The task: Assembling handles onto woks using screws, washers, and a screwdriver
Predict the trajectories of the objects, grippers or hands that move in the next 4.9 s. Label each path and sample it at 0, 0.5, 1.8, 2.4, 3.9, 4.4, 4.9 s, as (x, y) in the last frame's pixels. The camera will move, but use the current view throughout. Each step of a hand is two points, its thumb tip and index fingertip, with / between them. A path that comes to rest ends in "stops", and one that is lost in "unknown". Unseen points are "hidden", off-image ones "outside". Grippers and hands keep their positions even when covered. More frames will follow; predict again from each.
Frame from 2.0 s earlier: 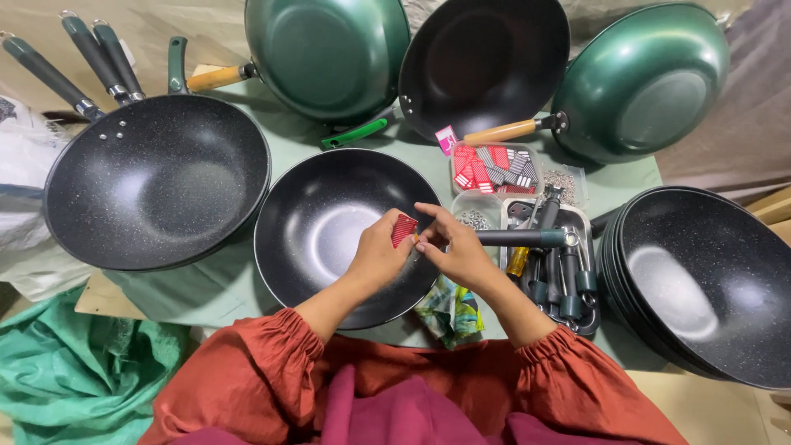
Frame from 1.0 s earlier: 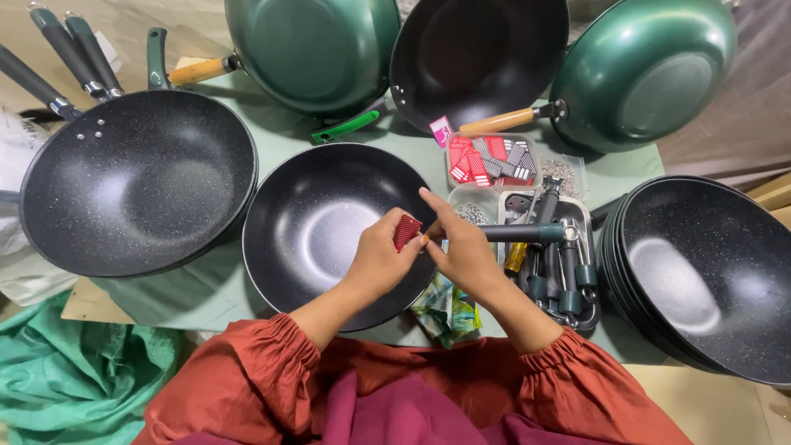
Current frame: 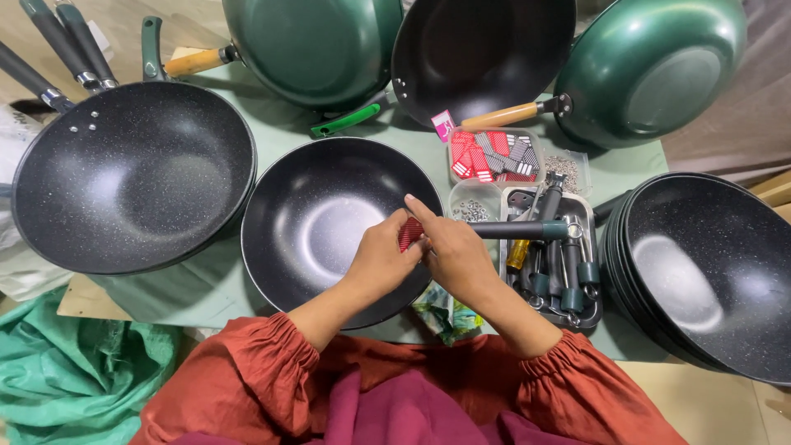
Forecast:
red patterned tag with small chain: (409, 232) (408, 228) (403, 228) (403, 230) (412, 248) stops
left hand: (421, 242)/(417, 233) (409, 237)/(411, 228) (414, 243)/(412, 231) (416, 241)/(415, 235) (417, 237)/(423, 243) stops
right hand: (424, 242)/(411, 201) (425, 247)/(412, 197) (424, 249)/(416, 194) (421, 251)/(413, 198) (436, 214)/(433, 213) (434, 218)/(429, 217) (431, 219)/(428, 218)

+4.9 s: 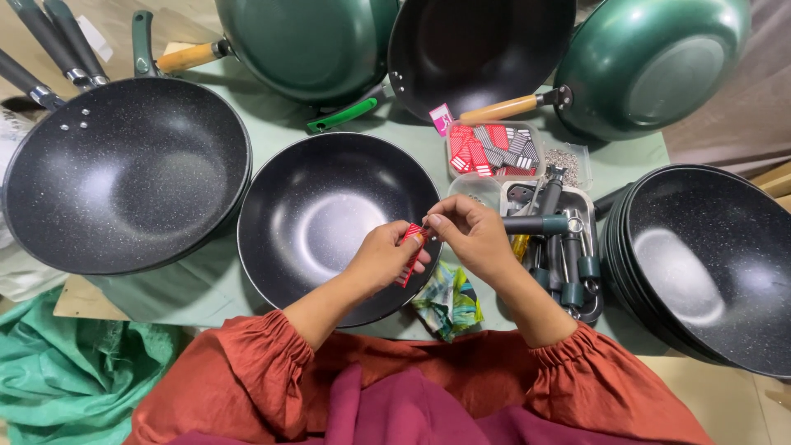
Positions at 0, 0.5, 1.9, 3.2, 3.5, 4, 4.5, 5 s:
red patterned tag with small chain: (412, 248) (414, 239) (425, 233) (416, 242) (419, 245) (423, 250) (428, 254) (431, 260)
left hand: (419, 238)/(426, 244) (419, 240)/(426, 238) (409, 220)/(417, 213) (412, 223)/(419, 217) (411, 221)/(418, 217) (421, 229)/(425, 220) stops
right hand: (430, 215)/(427, 214) (429, 219)/(426, 217) (430, 221)/(424, 214) (425, 222)/(421, 218) (427, 222)/(423, 215) (424, 229)/(424, 221) (428, 231)/(423, 216) (431, 247)/(424, 226)

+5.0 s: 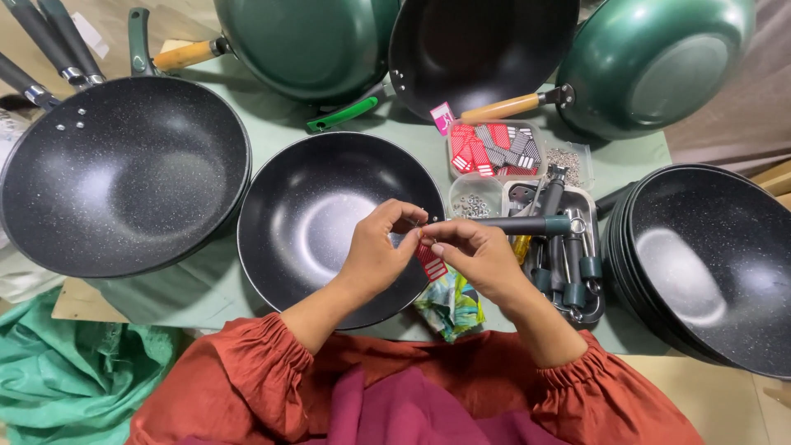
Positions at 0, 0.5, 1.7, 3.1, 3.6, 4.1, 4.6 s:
red patterned tag with small chain: (431, 261) (418, 255) (427, 242) (422, 246) (430, 254) hidden hidden
left hand: (419, 230)/(425, 221) (416, 222)/(424, 215) (422, 225)/(430, 214) (420, 226)/(426, 225) (428, 230)/(433, 229) (431, 230)/(434, 229) (445, 235)/(446, 233)
right hand: (431, 248)/(424, 227) (437, 241)/(431, 232) (442, 236)/(442, 226) (434, 236)/(437, 229) (430, 237)/(437, 226) (433, 236)/(437, 229) (447, 241)/(449, 235)

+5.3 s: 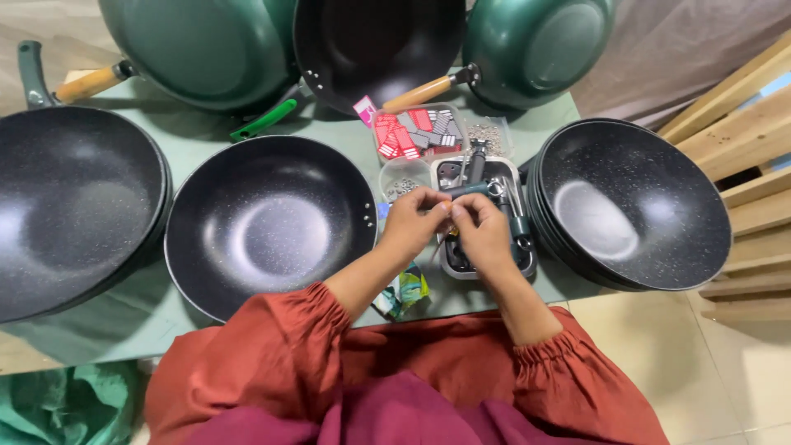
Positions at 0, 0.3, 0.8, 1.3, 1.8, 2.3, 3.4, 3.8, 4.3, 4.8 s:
left hand: (450, 205)/(450, 201) (478, 182)/(479, 178) (487, 183)/(489, 185) (492, 191)/(490, 190) (489, 191)/(487, 191) (495, 174)/(492, 176) (495, 180)/(498, 179) stops
right hand: (455, 208)/(449, 205) (501, 204)/(497, 205) (493, 201)/(487, 199) (493, 196)/(489, 194) (490, 197)/(486, 196) (505, 186)/(505, 182) stops

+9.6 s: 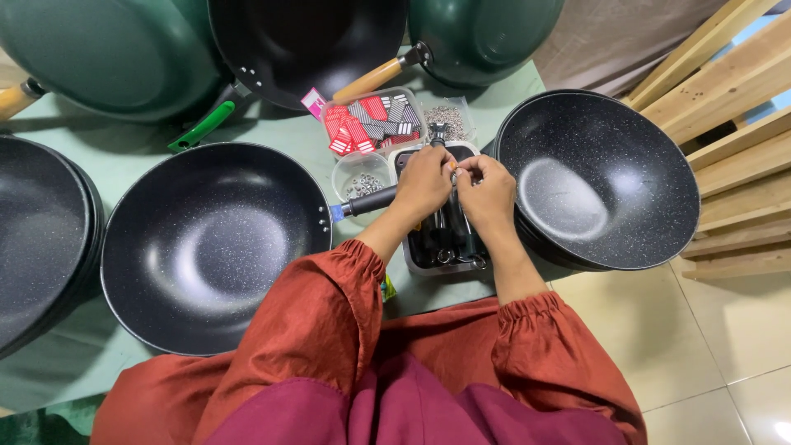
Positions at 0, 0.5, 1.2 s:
right hand: (461, 172)/(460, 169) (463, 167)/(462, 164) (454, 189)/(451, 161)

